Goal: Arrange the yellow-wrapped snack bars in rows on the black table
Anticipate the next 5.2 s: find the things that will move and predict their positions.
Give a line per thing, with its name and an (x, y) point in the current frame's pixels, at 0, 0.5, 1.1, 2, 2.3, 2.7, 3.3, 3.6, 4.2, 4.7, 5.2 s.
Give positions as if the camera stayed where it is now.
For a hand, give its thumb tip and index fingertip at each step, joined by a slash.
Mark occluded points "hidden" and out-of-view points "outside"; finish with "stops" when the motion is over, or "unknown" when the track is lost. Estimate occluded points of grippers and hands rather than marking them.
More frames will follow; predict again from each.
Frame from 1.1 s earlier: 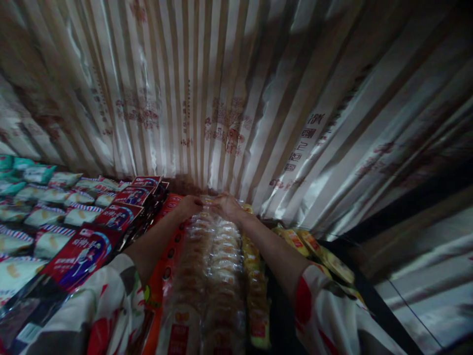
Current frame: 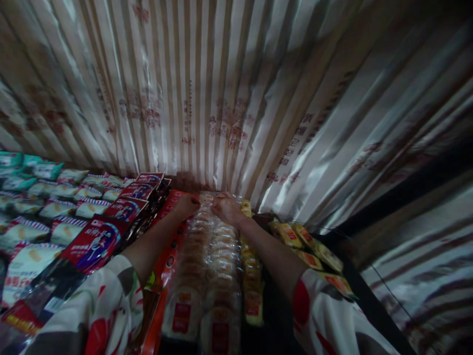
left hand: (196, 207)/(199, 208) (197, 215)/(196, 218) (194, 210)/(194, 211) (191, 217)/(189, 217) (190, 227)/(193, 227) (190, 224)/(186, 228) (186, 233)/(188, 234) (188, 233)/(180, 240) (184, 238)/(186, 238) (179, 251)/(181, 252) (177, 254)/(169, 257)
right hand: (213, 207)/(213, 211) (212, 208)/(211, 210) (209, 215)/(209, 216) (209, 220)/(209, 223) (207, 220)/(206, 221) (206, 225)/(205, 228) (203, 233)/(203, 229) (204, 233)/(205, 234) (202, 241)/(201, 238) (201, 239)/(200, 237) (202, 248)/(200, 248)

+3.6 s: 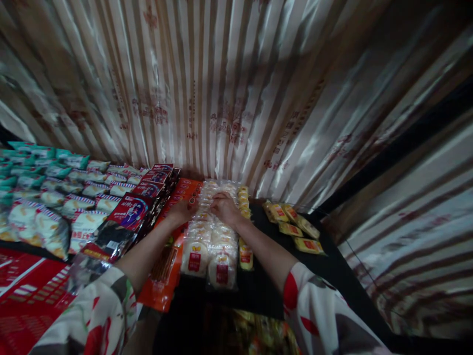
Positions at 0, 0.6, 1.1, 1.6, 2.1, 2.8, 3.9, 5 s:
left hand: (197, 208)/(191, 214) (194, 212)/(195, 213) (191, 221)/(192, 223) (189, 223)/(183, 226) (189, 228)/(190, 230) (186, 236)/(187, 239) (223, 180)/(224, 181) (225, 181)/(224, 183)
right hand: (209, 209)/(210, 210) (208, 215)/(207, 213) (208, 213)/(207, 212) (208, 220)/(206, 220) (203, 229)/(205, 225) (202, 232)/(203, 227) (238, 182)/(237, 184) (233, 187)/(233, 186)

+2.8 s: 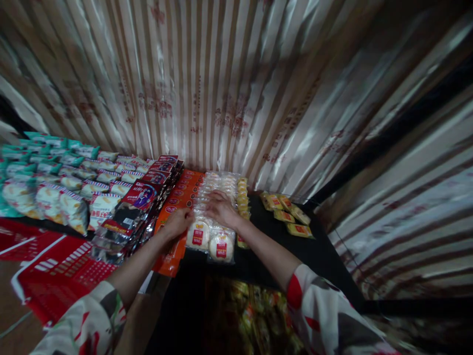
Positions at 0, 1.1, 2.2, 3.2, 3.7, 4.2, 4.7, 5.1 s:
left hand: (191, 218)/(192, 221) (225, 171)/(226, 172) (227, 172)/(226, 174) (228, 181)/(226, 182) (228, 186)/(227, 187) (225, 182)/(224, 183) (225, 188)/(225, 190) (227, 186)/(226, 188)
right hand: (206, 215)/(207, 211) (239, 174)/(238, 176) (234, 178)/(234, 178) (236, 181)/(236, 182) (237, 184)/(235, 184) (236, 186)/(235, 187) (236, 187)/(235, 188) (237, 192)/(235, 192)

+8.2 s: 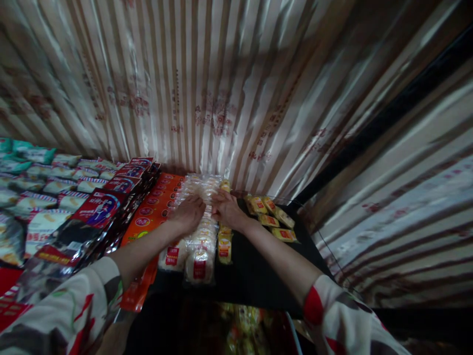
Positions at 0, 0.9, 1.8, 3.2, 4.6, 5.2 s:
yellow-wrapped snack bar: (250, 205) (250, 205) (250, 205) (250, 205) (246, 204) (242, 240)
left hand: (202, 213)/(203, 212) (200, 224)/(199, 224) (195, 231)/(197, 232) (197, 252)/(200, 248) (250, 292)/(262, 286) (253, 256)/(246, 242)
right hand: (214, 218)/(214, 217) (212, 217)/(212, 216) (210, 224)/(211, 222) (204, 241)/(203, 236) (258, 215)/(253, 207) (261, 256)/(256, 251)

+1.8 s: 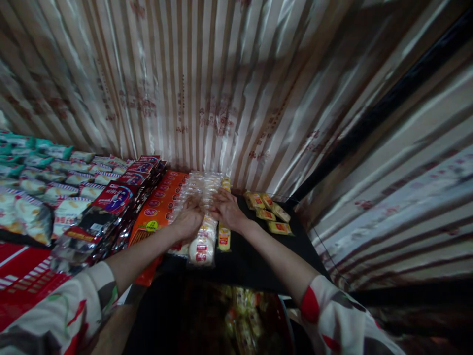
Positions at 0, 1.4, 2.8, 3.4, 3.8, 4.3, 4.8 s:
yellow-wrapped snack bar: (249, 201) (249, 201) (247, 201) (243, 233) (247, 238) (235, 253) (223, 249)
left hand: (198, 220)/(200, 222) (201, 237)/(203, 234) (246, 274)/(257, 269) (250, 244)/(245, 233) (250, 247)/(247, 239) (231, 274)/(230, 257) (220, 277)/(225, 257)
right hand: (212, 215)/(213, 213) (206, 229)/(205, 225) (256, 209)/(252, 202) (257, 245)/(253, 241) (263, 249)/(255, 246) (238, 264)/(234, 258) (230, 259)/(228, 249)

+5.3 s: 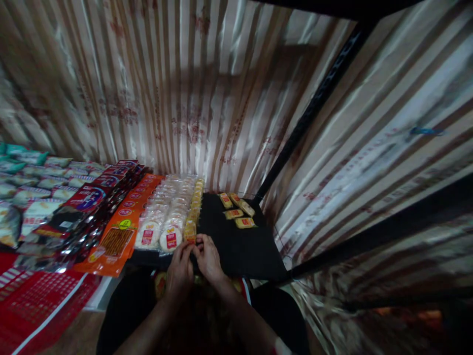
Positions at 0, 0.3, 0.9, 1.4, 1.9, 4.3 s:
yellow-wrapped snack bar: (225, 200) (225, 200) (225, 200) (230, 203) (227, 203) (210, 186)
left hand: (186, 259)/(194, 246) (209, 254)/(216, 244) (225, 208)/(226, 201) (227, 203)/(232, 198) (224, 204)/(229, 202) (219, 194)/(219, 194)
right hand: (197, 247)/(195, 240) (230, 231)/(228, 223) (236, 215)/(241, 210) (236, 214)/(241, 209) (233, 210)/(232, 204) (215, 198)/(210, 196)

